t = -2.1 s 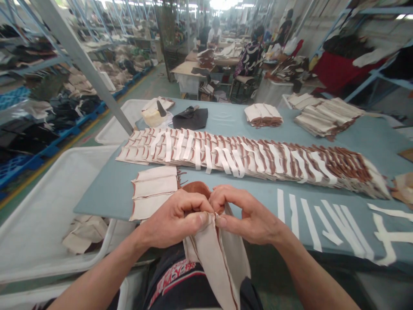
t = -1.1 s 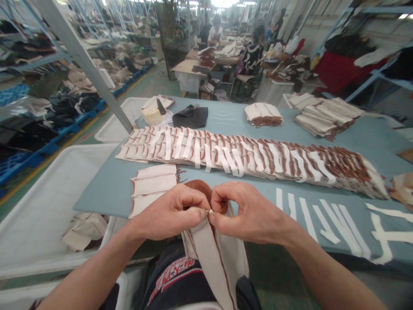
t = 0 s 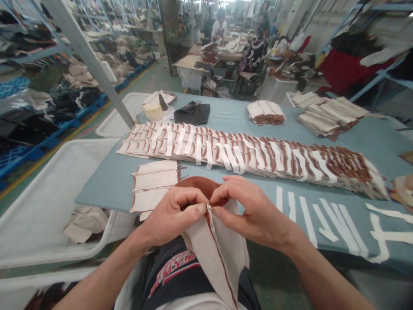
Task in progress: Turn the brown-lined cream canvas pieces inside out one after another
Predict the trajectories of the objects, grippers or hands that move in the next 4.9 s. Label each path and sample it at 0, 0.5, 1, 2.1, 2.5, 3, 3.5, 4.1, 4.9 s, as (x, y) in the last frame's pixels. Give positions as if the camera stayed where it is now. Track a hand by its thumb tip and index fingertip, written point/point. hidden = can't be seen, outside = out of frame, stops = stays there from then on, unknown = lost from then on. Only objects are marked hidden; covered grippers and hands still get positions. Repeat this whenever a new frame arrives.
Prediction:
brown-lined cream canvas piece: (214, 239) (215, 238) (210, 237) (206, 236) (204, 234) (205, 225) (204, 215) (209, 201) (203, 203)
left hand: (206, 207)/(205, 220) (205, 207)/(210, 217) (207, 210)/(202, 223) (196, 204)/(183, 213) (193, 201)/(184, 212) (196, 189)/(196, 202) (192, 187)/(195, 193) (196, 181)/(202, 180) (192, 178)/(191, 192)
right hand: (214, 205)/(213, 208) (215, 203)/(214, 217) (217, 204)/(218, 209) (205, 207)/(199, 198) (201, 203)/(205, 203) (204, 196)/(210, 197) (204, 188)/(208, 191) (203, 185)/(207, 187) (197, 183)/(208, 193)

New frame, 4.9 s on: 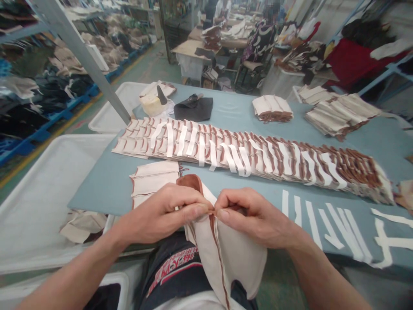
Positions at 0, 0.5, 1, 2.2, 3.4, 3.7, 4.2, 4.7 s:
brown-lined cream canvas piece: (223, 243) (218, 243) (213, 237) (214, 246) (231, 276) (228, 270) (226, 278) (226, 274)
left hand: (206, 207)/(204, 221) (210, 212)/(208, 226) (207, 209)/(205, 219) (197, 220)/(187, 229) (236, 246)/(214, 249) (222, 226)/(200, 242) (204, 238)/(192, 232) (205, 233)/(194, 249)
right hand: (214, 214)/(227, 224) (218, 212)/(221, 222) (220, 205)/(222, 217) (212, 211)/(218, 229) (226, 237)/(238, 250) (232, 231)/(245, 251) (216, 243)/(222, 253) (229, 233)/(232, 250)

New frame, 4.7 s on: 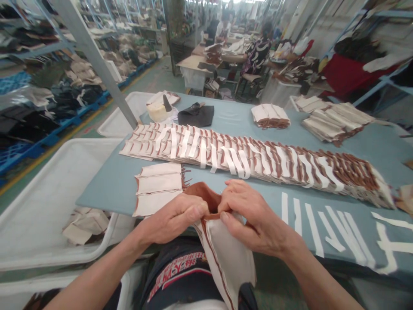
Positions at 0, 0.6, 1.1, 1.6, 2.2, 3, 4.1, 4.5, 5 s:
brown-lined cream canvas piece: (223, 244) (227, 234) (244, 227) (232, 232) (217, 234) (219, 243) (218, 244) stops
left hand: (205, 208)/(196, 228) (212, 218)/(191, 236) (224, 202)/(224, 208) (215, 203)/(218, 212) (218, 214)/(216, 229) (217, 223)/(212, 234) (215, 224)/(213, 230) (213, 222)/(213, 229) (218, 217)/(217, 228)
right hand: (225, 212)/(228, 226) (244, 201)/(244, 208) (247, 196)/(256, 205) (231, 202)/(237, 208) (220, 220)/(230, 219) (222, 222)/(230, 225) (218, 219)/(229, 225) (216, 217)/(228, 224) (222, 218)/(222, 217)

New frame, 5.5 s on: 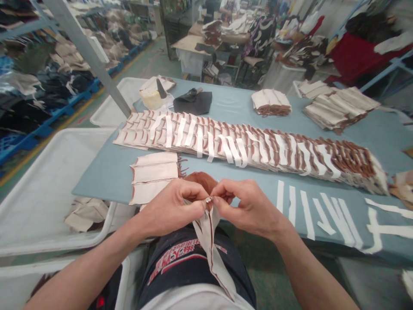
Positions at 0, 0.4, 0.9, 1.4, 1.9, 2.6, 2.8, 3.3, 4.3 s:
brown-lined cream canvas piece: (208, 228) (209, 226) (210, 224) (208, 222) (206, 224) (206, 226) (205, 227) (204, 227) (194, 207)
left hand: (205, 207)/(206, 219) (204, 204)/(207, 215) (201, 198)/(200, 205) (201, 194)/(202, 203) (203, 201)/(198, 210) (203, 213)/(193, 213) (206, 209)/(194, 212) (202, 199)/(188, 212) (194, 189)/(194, 203)
right hand: (217, 201)/(216, 208) (216, 202)/(216, 206) (214, 201)/(215, 205) (209, 198)/(215, 205) (211, 200)/(215, 204) (210, 197)/(212, 202) (209, 197)/(213, 202) (204, 205)/(199, 192) (204, 203)/(204, 214)

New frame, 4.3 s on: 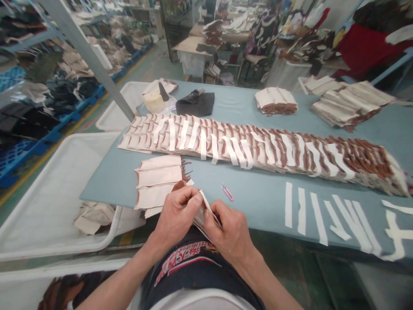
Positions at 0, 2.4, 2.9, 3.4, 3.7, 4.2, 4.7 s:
brown-lined cream canvas piece: (200, 215) hidden hidden (228, 205) (215, 198) (202, 214) (213, 228)
white tape strip: (288, 205) (288, 205) (284, 207) (264, 187) (252, 200) (225, 199) (229, 214)
right hand: (210, 211)/(210, 222) (283, 195)/(283, 197) (286, 183)/(291, 184) (291, 168)/(280, 177) (274, 172)/(261, 184) (243, 199)/(234, 200) (230, 198)/(226, 217)

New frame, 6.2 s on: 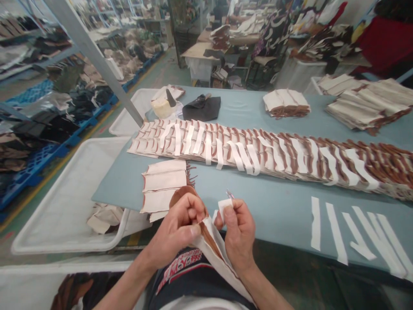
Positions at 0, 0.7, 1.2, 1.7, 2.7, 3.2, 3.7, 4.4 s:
brown-lined cream canvas piece: (208, 241) (203, 247) (200, 205) (202, 213) (201, 213) (203, 213) (204, 211) (207, 218)
white tape strip: (225, 209) (211, 215) (219, 211) (208, 199) (207, 200) (209, 205) (211, 207) (210, 217)
left hand: (203, 225)/(199, 219) (199, 225)/(192, 238) (198, 189)/(200, 205) (204, 191)/(200, 206) (204, 192)/(199, 208) (204, 191)/(201, 207) (209, 201)/(208, 201) (201, 201)/(204, 209)
right hand: (227, 205)/(222, 215) (212, 210)/(213, 222) (223, 203)/(231, 223) (214, 196)/(217, 206) (213, 194)/(216, 207) (210, 192)/(215, 202) (208, 193)/(215, 201) (206, 194)/(213, 204)

